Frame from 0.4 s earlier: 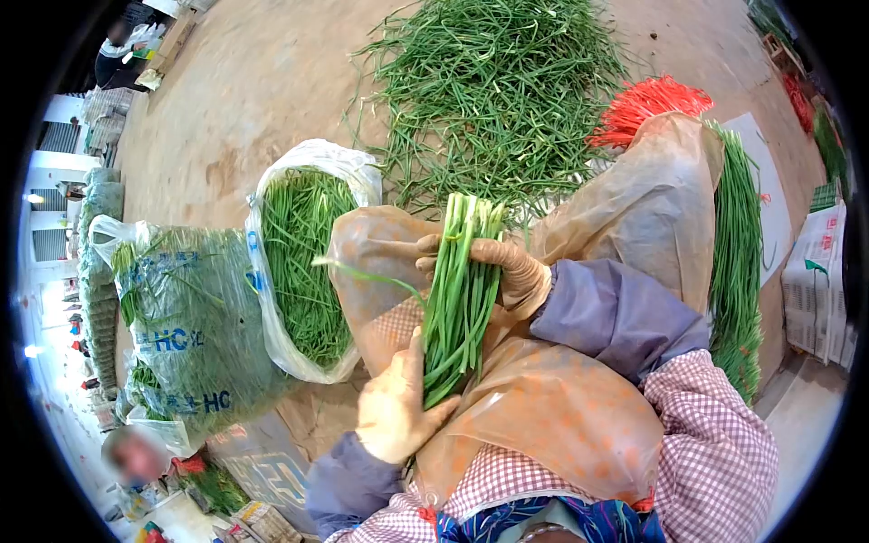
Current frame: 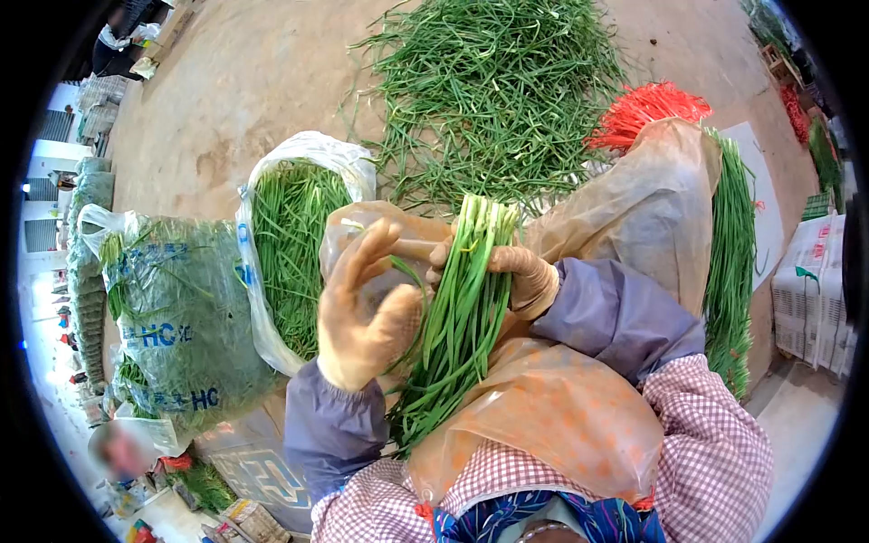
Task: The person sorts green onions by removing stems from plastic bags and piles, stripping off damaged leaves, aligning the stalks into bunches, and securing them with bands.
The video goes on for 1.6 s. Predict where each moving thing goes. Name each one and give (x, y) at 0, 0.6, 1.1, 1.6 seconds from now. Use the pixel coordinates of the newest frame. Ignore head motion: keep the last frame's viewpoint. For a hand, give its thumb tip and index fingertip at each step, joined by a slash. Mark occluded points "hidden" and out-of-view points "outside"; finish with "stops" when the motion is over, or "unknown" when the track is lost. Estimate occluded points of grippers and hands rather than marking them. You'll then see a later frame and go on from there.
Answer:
bunch of green onions: (459, 312) (471, 299) (472, 300) (462, 298)
left hand: (415, 297)/(376, 229) (492, 314)/(489, 269) (475, 313)/(477, 272) (458, 309)/(471, 263)
right hand: (493, 259)/(443, 249) (512, 252)/(512, 173) (549, 158)/(536, 164) (534, 226)/(498, 202)

